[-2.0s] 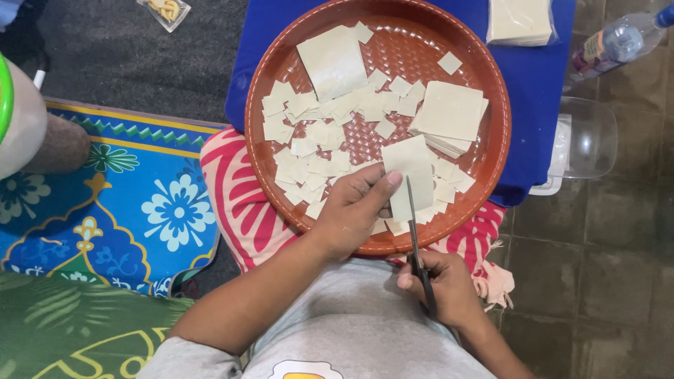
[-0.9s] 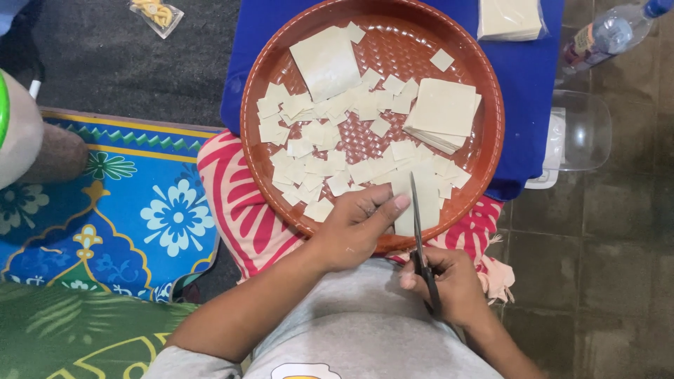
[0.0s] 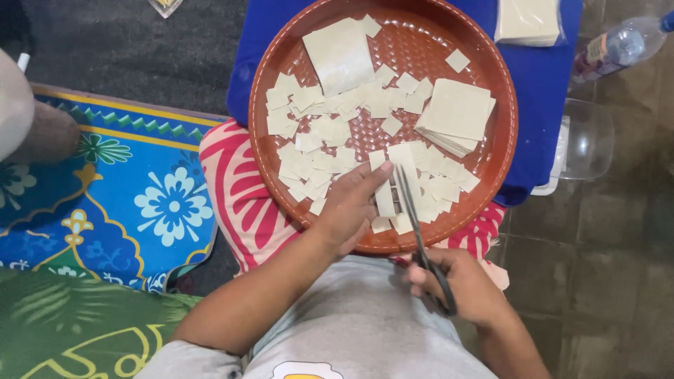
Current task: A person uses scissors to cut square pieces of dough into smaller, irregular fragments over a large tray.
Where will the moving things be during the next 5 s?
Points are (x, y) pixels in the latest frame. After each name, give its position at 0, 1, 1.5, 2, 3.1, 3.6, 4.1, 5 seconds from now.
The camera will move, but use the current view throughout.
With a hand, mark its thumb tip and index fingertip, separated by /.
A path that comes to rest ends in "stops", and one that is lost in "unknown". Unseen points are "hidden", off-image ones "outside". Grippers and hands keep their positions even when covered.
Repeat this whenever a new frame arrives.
black-handled scissors: (420, 246) (469, 269) (449, 257) (453, 262) (441, 258) (438, 254) (439, 252) (430, 261)
rectangular dough piece: (394, 183) (405, 200) (416, 175) (426, 180) (427, 192) (421, 191) stops
left hand: (385, 171)/(395, 169) (402, 190)/(408, 183) (405, 185)/(413, 162) (413, 190)/(431, 168) (423, 194)/(441, 174) (421, 192)/(434, 174) (426, 185)/(440, 155) (427, 180)/(442, 154)
right hand: (411, 273)/(405, 276) (455, 290)/(465, 295) (438, 288)/(447, 291) (440, 294)/(444, 291) (423, 284)/(433, 288) (422, 283)/(432, 287) (424, 280)/(434, 287) (414, 287)/(421, 288)

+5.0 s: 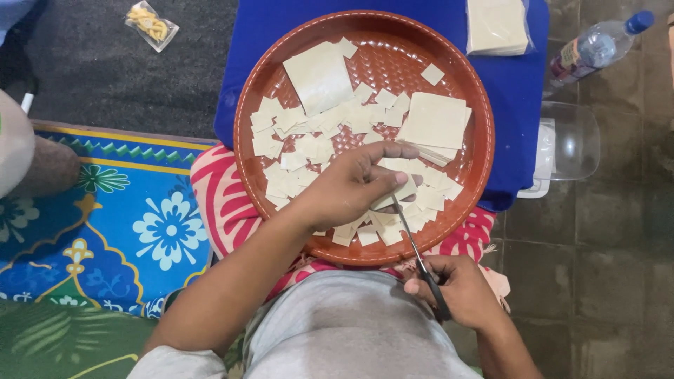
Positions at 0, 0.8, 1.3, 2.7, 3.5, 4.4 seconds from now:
black-handled scissors: (419, 261) (416, 258) (421, 257) (498, 241) (473, 246) (464, 243)
narrow dough strip: hidden hidden hidden (350, 219) (351, 220) (377, 111)
left hand: (402, 181)/(416, 155) (391, 166)/(409, 151) (376, 196)/(398, 154) (352, 182)/(357, 162) (349, 213)/(350, 186) (363, 98)/(369, 93)
right hand: (405, 288)/(413, 289) (401, 284)/(408, 284) (406, 284)/(419, 289) (464, 233)/(459, 242) (447, 241)/(446, 248) (442, 241)/(444, 249)

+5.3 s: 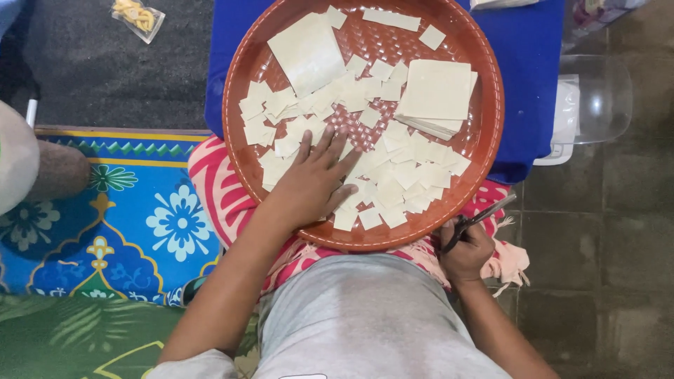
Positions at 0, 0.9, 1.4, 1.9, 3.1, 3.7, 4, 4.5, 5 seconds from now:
black-handled scissors: (471, 222) (471, 219) (469, 220) (470, 218) (463, 224) (462, 227) (462, 227) (462, 224) (488, 234)
thin dough sliver: hidden hidden hidden (420, 24) (393, 43) stops
square dough sheet: (306, 54) (306, 54) (306, 54) (306, 54) (305, 49) (311, 58) (315, 68) (334, 89) (328, 165)
left hand: (354, 186)/(356, 153) (366, 176)/(366, 160) (362, 176)/(365, 164) (384, 36)/(385, 35) (313, 78)/(323, 65) (321, 76)/(337, 68) (327, 71)/(336, 66) (302, 70)/(310, 57) (341, 159)/(347, 147)
right hand: (448, 218)/(449, 228) (447, 218)/(451, 226) (448, 220)/(450, 227) (450, 220)/(452, 231) (442, 222)/(449, 236) (440, 225)/(448, 236) (440, 224)/(448, 237) (439, 223)/(448, 238) (456, 231)/(453, 237)

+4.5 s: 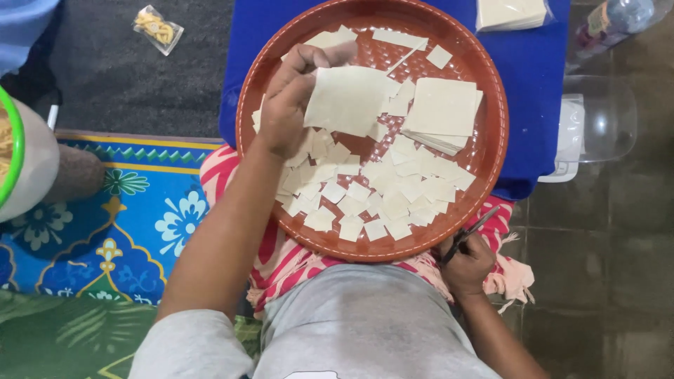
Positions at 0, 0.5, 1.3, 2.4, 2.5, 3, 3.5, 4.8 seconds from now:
black-handled scissors: (465, 234) (491, 244) (475, 215) (518, 194) (513, 191) (458, 206) (403, 253) (390, 243)
square dough sheet: (345, 100) (331, 170) (382, 258) (414, 204) (407, 199) (378, 183) (348, 162) (336, 170)
left hand: (316, 82)/(324, 70) (351, 164)/(358, 152) (389, 218)/(399, 200) (369, 192)/(383, 180) (363, 189)/(387, 173) (361, 198)/(387, 175) (324, 156)/(355, 161) (316, 145)/(352, 114)
right hand: (443, 233)/(452, 247) (459, 241)/(456, 247) (441, 263)/(439, 262) (460, 203)/(470, 204) (459, 195)/(466, 199) (407, 214)/(415, 230) (388, 280)/(404, 287) (373, 267)/(393, 275)

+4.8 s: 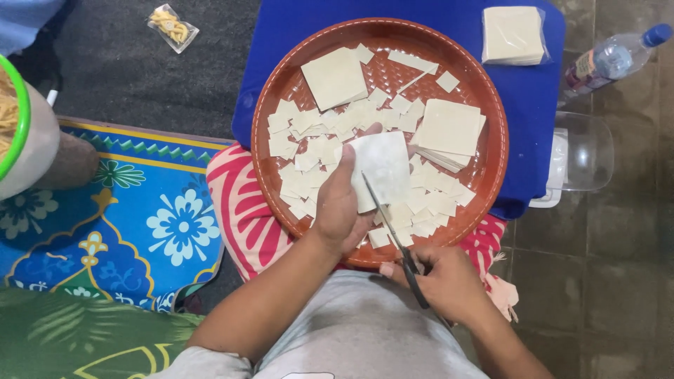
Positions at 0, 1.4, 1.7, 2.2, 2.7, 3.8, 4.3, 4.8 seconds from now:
square dough sheet: (378, 171) (364, 137) (366, 141) (377, 146) (386, 155) (391, 164) (392, 174) (397, 176)
left hand: (348, 148)/(380, 123) (295, 122)/(347, 81) (303, 124)/(349, 85) (313, 124)/(365, 82) (323, 134)/(379, 90) (324, 139)/(382, 93) (321, 147)/(380, 103) (329, 143)/(392, 101)
right hand: (385, 270)/(401, 280) (386, 292)/(391, 290) (386, 293)/(390, 291) (390, 296)/(391, 296) (387, 297)/(387, 291) (382, 305)/(385, 296) (383, 310)/(385, 296) (385, 300)/(384, 293)

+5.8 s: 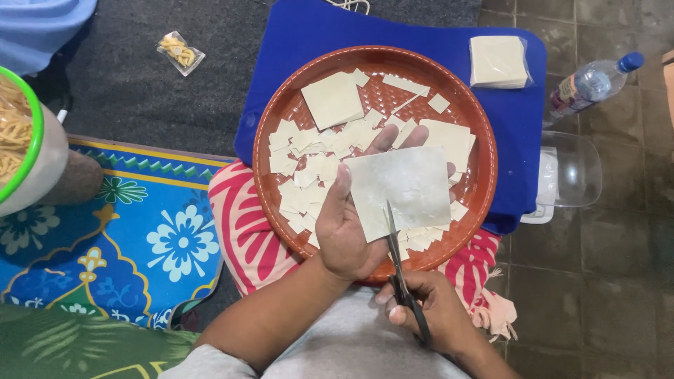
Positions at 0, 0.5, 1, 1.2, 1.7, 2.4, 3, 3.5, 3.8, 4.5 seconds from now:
square dough sheet: (399, 192) (399, 196) (396, 198) (394, 199) (397, 199) (406, 205) (408, 206) (414, 213) (410, 212) (416, 218)
left hand: (346, 168)/(394, 126) (342, 168)/(389, 125) (337, 173)/(379, 133) (338, 177)/(379, 133) (341, 182)/(380, 133) (355, 184)/(392, 139) (355, 187)/(388, 136) (366, 195)/(387, 143) (359, 191)/(373, 137) (369, 199)/(379, 147)
right hand: (388, 313)/(382, 304) (391, 320)/(380, 309) (389, 325)/(385, 314) (387, 325)/(386, 316) (382, 320)/(389, 316) (387, 318)/(395, 312) (389, 319)/(391, 311) (390, 317)/(393, 310) (389, 315)/(398, 312) (392, 311)/(395, 305)

